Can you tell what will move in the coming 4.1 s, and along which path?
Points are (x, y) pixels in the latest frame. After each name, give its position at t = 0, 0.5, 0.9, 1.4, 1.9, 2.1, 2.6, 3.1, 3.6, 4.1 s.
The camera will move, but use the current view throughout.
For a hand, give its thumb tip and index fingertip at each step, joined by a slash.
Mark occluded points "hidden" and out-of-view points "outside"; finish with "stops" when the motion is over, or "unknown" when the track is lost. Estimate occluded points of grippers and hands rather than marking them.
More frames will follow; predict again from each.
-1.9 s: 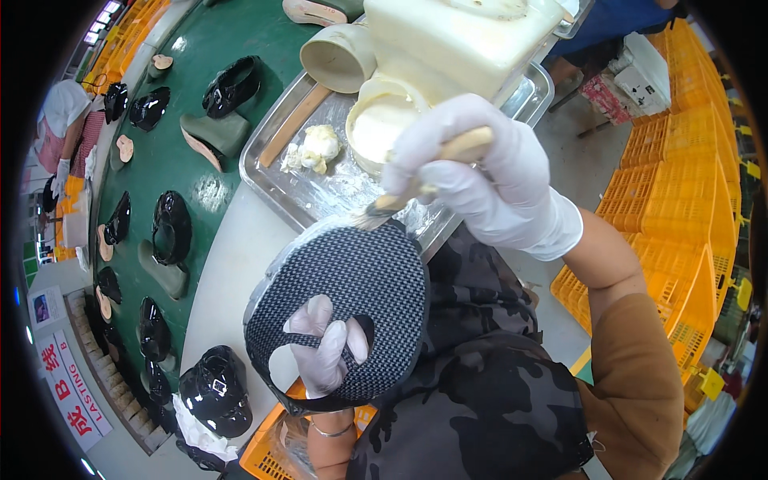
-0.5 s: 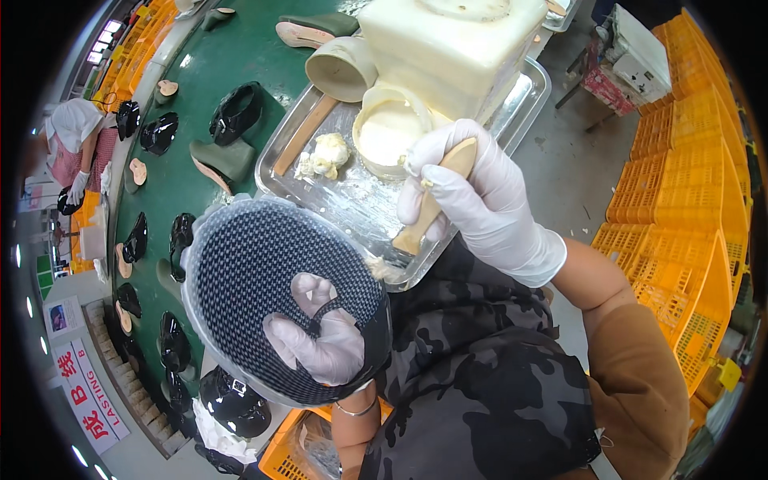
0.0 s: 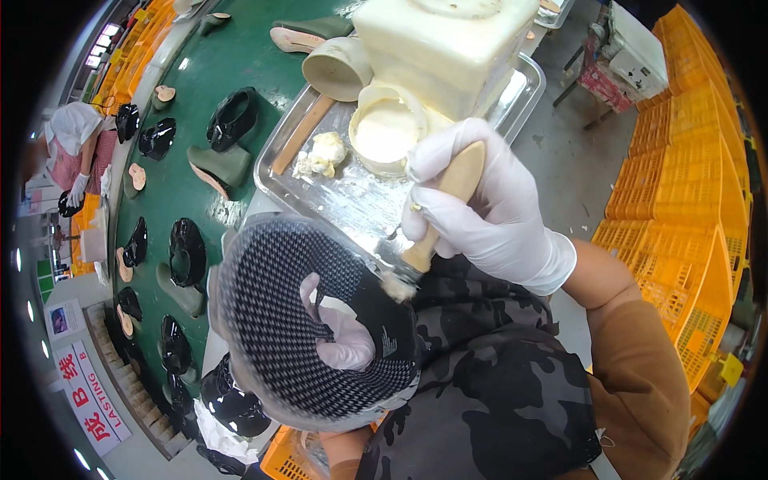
wooden-handled glue brush: (442, 216) (437, 207) (465, 221) (477, 232) (402, 147) (452, 43) outside outside outside (450, 19)
black patent shoe upper: (314, 322) (317, 336) (305, 358) (306, 354) (303, 312) (262, 264) (248, 172) outside (321, 7) (298, 36)
left hand: (318, 303)/(259, 267) (285, 363)/(230, 314) (285, 367)/(240, 319) (286, 359)/(244, 313) (270, 323)/(240, 288) (298, 297)/(253, 279) (228, 188)/(233, 178) (276, 19)/(261, 8) (305, 13)/(296, 8) (276, 236)/(265, 220)
right hand: (421, 199)/(423, 158) (406, 222)/(412, 160) (436, 232)/(431, 175) (449, 269)/(454, 209) (383, 160)/(388, 124) (450, 18)/outside outside outside (436, 7)/outside outside

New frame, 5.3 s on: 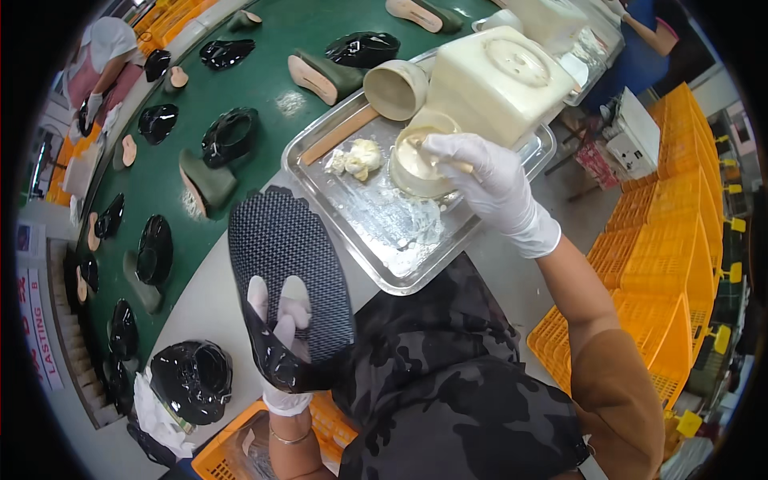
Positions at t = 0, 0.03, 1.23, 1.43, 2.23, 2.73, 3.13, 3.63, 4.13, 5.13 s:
wooden-handled glue brush: (446, 160) (446, 161) (477, 215) (490, 211) (503, 194) (489, 183) (474, 196) (482, 219) (474, 239) (468, 265)
black patent shoe upper: (290, 288) (296, 286) (397, 303) (391, 311) (364, 286) (358, 289) (321, 287) (300, 279) (325, 341) (324, 346)
left hand: (285, 323)/(262, 277) (288, 319)/(266, 273) (371, 300)/(395, 276) (370, 305)/(392, 275) (360, 314)/(342, 268) (353, 327)/(333, 283) (336, 331)/(306, 294) (332, 321)/(293, 292) (339, 336)/(333, 303) (334, 327)/(324, 323)
right hand: (444, 163)/(437, 149) (444, 166)/(437, 152) (452, 233)/(449, 203) (454, 219)/(460, 202) (507, 190)/(499, 170) (497, 161)/(490, 145) (491, 174)/(491, 151) (491, 205)/(492, 180) (464, 231)/(464, 201) (474, 232)/(467, 218)

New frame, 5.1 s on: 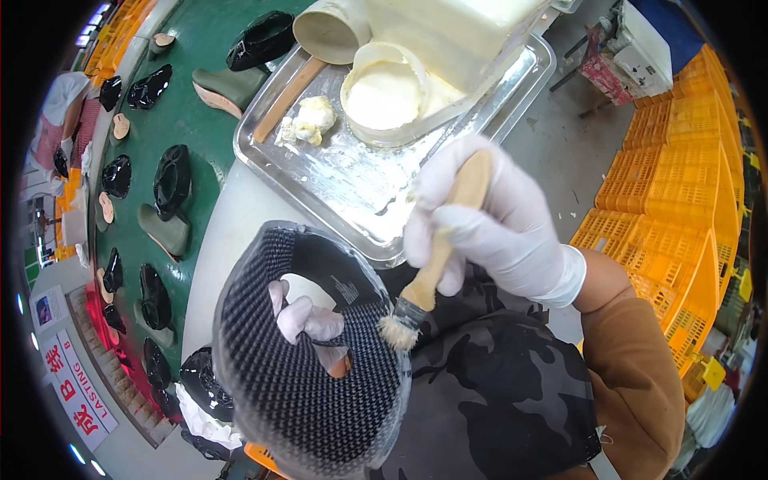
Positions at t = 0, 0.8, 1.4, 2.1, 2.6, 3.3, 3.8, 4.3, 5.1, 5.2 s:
wooden-handled glue brush: (440, 250) outside outside outside outside outside (408, 54) (413, 79) (431, 143) (444, 138)
black patent shoe upper: (312, 348) (206, 157) outside outside (224, 83) stops
black patent shoe upper: (204, 383) (204, 383) (204, 383) (204, 383) (204, 383) (210, 383) (233, 334) (309, 273) (361, 275) (362, 274)
left hand: (317, 326)/(299, 330) (209, 188)/(190, 157) outside outside (252, 154)/(249, 135) (217, 379)/(203, 370) (217, 365)/(210, 351) (296, 297)/(298, 265) (339, 291)/(337, 292) (337, 290)/(334, 293)
right hand: (441, 202)/(432, 181) outside outside outside outside outside (420, 30)/(406, 15) (425, 72)/(410, 62) (400, 181)/(379, 146) (408, 173)/(394, 145)

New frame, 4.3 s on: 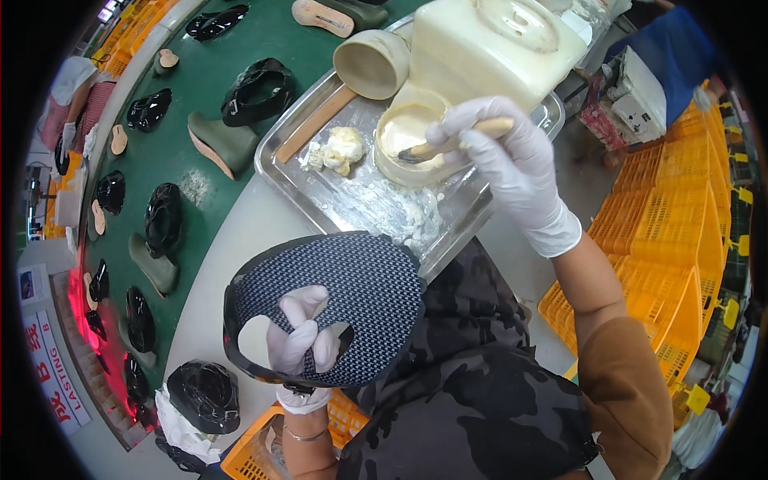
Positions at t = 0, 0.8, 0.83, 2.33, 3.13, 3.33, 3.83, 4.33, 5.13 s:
wooden-handled glue brush: (450, 142) (468, 212) (479, 208) (479, 193) (393, 262) (403, 224) (424, 171) (464, 225) (467, 258)
black patent shoe upper: (324, 310) (385, 310) (387, 309) (330, 278) (252, 299) (267, 220) (256, 305) (279, 304) (334, 373)
left hand: (309, 331)/(311, 299) (355, 329)/(354, 331) (353, 329)/(352, 332) (305, 310)/(297, 323) (271, 294)/(254, 286) (266, 253)/(222, 232) (275, 281)/(264, 242) (284, 306)/(283, 250) (312, 334)/(290, 281)
right hand: (461, 136)/(449, 124) (438, 244)/(423, 210) (446, 238)/(436, 210) (517, 154)/(500, 146) (407, 288)/(366, 285) (411, 267)/(378, 261) (442, 206)/(433, 189) (464, 215)/(446, 198) (450, 262)/(467, 236)

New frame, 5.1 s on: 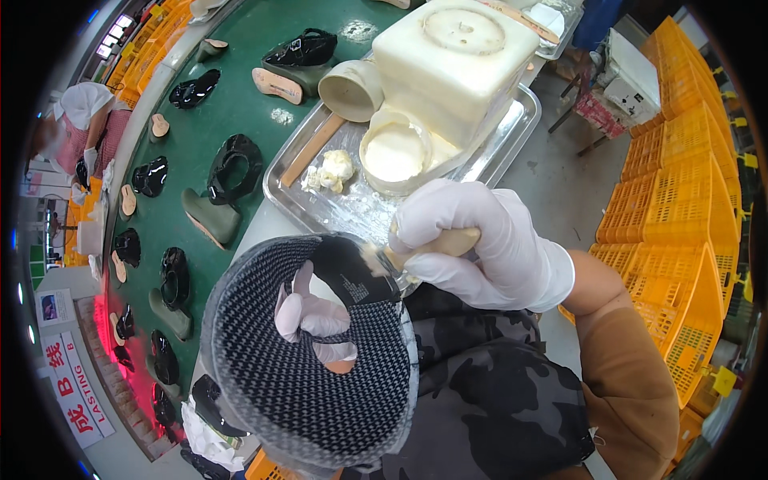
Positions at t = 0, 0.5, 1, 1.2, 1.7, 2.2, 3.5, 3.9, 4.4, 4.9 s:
wooden-handled glue brush: (420, 250) (456, 255) (463, 125) (420, 49) (428, 64) (433, 63) hidden (429, 54) (434, 75) (428, 80)
black patent shoe upper: (310, 350) (293, 364) (325, 259) (353, 244) (345, 245) (296, 238) (384, 1) stops
left hand: (313, 334)/(293, 289) (320, 332)/(293, 299) (307, 288)/(284, 263) (315, 287)/(302, 264) (296, 291)/(287, 262) (269, 252)/(266, 238) outside (315, 48)/(313, 36) (272, 202)/(270, 195) (274, 195)/(275, 188)
right hand: (406, 255)/(415, 230) (453, 252)/(458, 221) (490, 115)/(497, 83) outside (413, 13)/(411, 20) (418, 38)/(419, 40) (441, 71)/(438, 64) (432, 65)/(432, 57) (420, 65)/(410, 64) (413, 47)/(405, 49)

